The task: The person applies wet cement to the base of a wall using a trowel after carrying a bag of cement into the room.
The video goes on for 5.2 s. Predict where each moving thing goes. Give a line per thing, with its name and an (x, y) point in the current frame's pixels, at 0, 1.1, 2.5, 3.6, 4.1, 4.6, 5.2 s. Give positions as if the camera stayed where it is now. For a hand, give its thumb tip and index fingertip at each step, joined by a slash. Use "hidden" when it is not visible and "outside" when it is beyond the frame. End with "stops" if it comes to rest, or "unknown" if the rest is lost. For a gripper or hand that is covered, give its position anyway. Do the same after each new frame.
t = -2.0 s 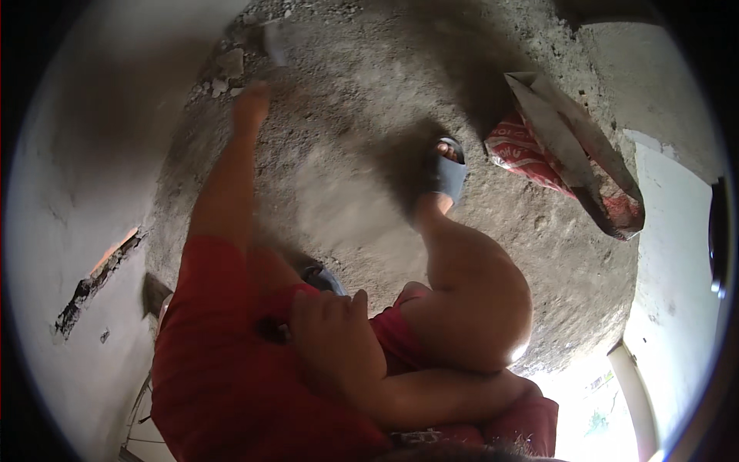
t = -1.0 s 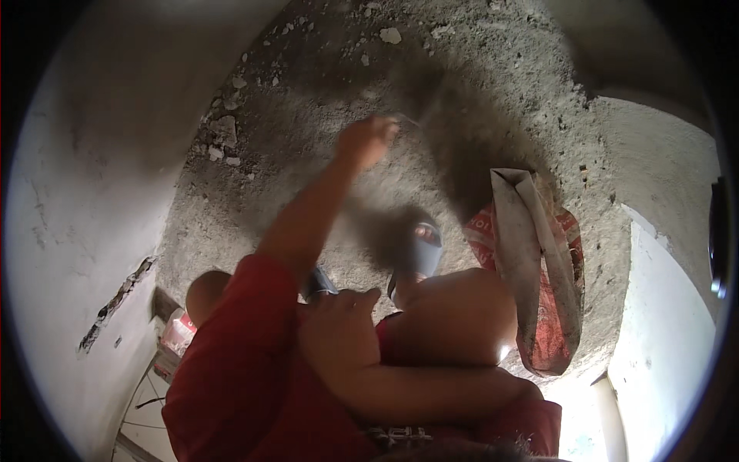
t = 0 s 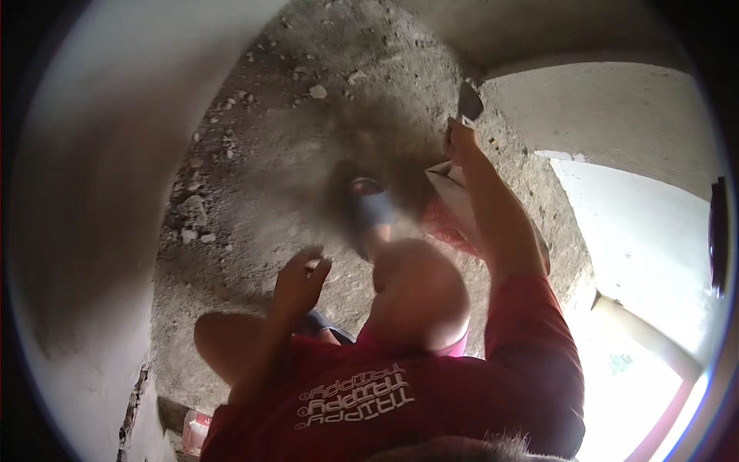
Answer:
metal trowel with wooden handle: (469, 106) (472, 121) (386, 135) (301, 102) (294, 109) (295, 81) (242, 117)
left hand: (327, 262)/(318, 250) (310, 260)/(305, 257) (305, 262)/(309, 261) (321, 137)/(311, 143) (276, 136)/(275, 152) (284, 106)/(282, 122) (237, 150)/(238, 161)
right hand: (440, 119)/(442, 125) (420, 140)/(426, 144) (367, 171)/(377, 167) (315, 180)/(316, 158) (342, 219)/(339, 202) stops

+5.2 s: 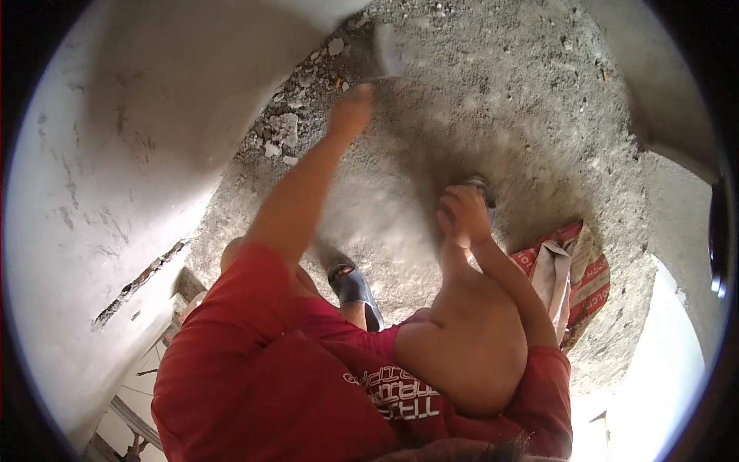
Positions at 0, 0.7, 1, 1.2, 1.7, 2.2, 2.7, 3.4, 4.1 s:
metal trowel with wooden handle: (387, 58) (319, 116) (504, 44) (405, 16) (432, 15) (494, 87) (620, 113) (562, 94) (621, 207)
left hand: (368, 90)/(366, 101) (316, 143)/(314, 144) (469, 65)/(460, 75) (406, 47)/(402, 58) (412, 46)/(404, 51) (471, 153)/(461, 127) (385, 253)/(383, 240) (387, 234)/(386, 224) (380, 223)/(380, 218)
right hand: (444, 215)/(448, 201) (447, 216)/(452, 202) (445, 214)/(449, 198) (447, 218)/(451, 201) (444, 217)/(448, 201) (479, 132)/(467, 135) (578, 114)/(582, 115) (531, 113)/(544, 115) (587, 195)/(593, 202)

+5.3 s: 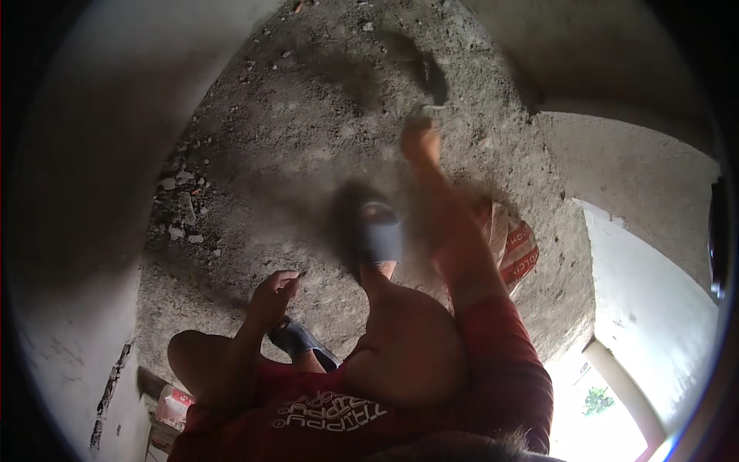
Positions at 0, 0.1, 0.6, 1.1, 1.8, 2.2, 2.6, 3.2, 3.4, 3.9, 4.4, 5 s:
metal trowel with wooden handle: (435, 85) (386, 86) (424, 95) (428, 52) (398, 18) (317, 35) (277, 65) (350, 4) outside (332, 0) (295, 34) (264, 78)
left hand: (295, 281)/(293, 276) (288, 281)/(288, 276) (302, 297)/(302, 286) (291, 295)/(291, 286) (287, 295)/(288, 289) (281, 289)/(282, 282) (291, 286)/(292, 279) (291, 269)/(292, 262) (288, 269)/(287, 261) (286, 286)/(283, 271) (284, 291)/(283, 271) (283, 307)/(284, 285)
right hand: (410, 121)/(415, 125) (380, 132)/(387, 130) (410, 139)/(424, 137) (405, 89)/(411, 88) (376, 66)/(386, 61) (318, 85)/(328, 76) (291, 105)/(297, 93) (347, 52)/(356, 45) (350, 35)/(363, 24) (332, 38)/(343, 28) (303, 83)/(309, 73) (281, 132)/(286, 116)

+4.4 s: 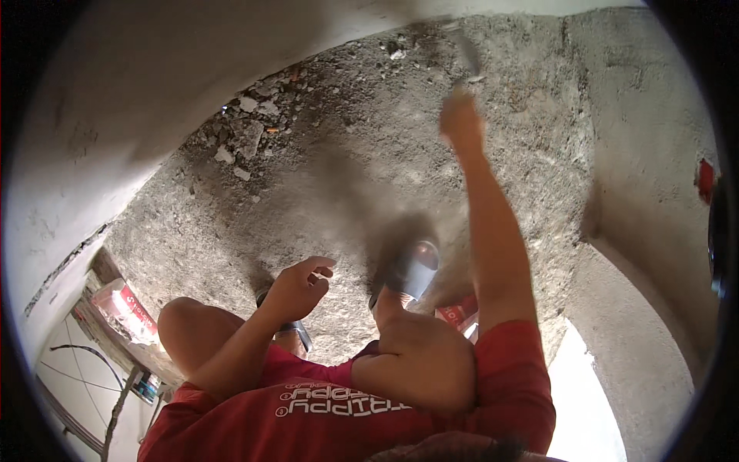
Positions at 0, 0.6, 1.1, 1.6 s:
metal trowel with wooden handle: (470, 58) (415, 71) (370, 97) (438, 118)
left hand: (322, 282)/(329, 262) (308, 291)/(318, 271) (302, 263)/(301, 250) (414, 162)/(403, 147)
right hand: (446, 104)/(455, 98) (396, 129)/(408, 118) (353, 147)/(365, 145) (391, 262)/(414, 237)

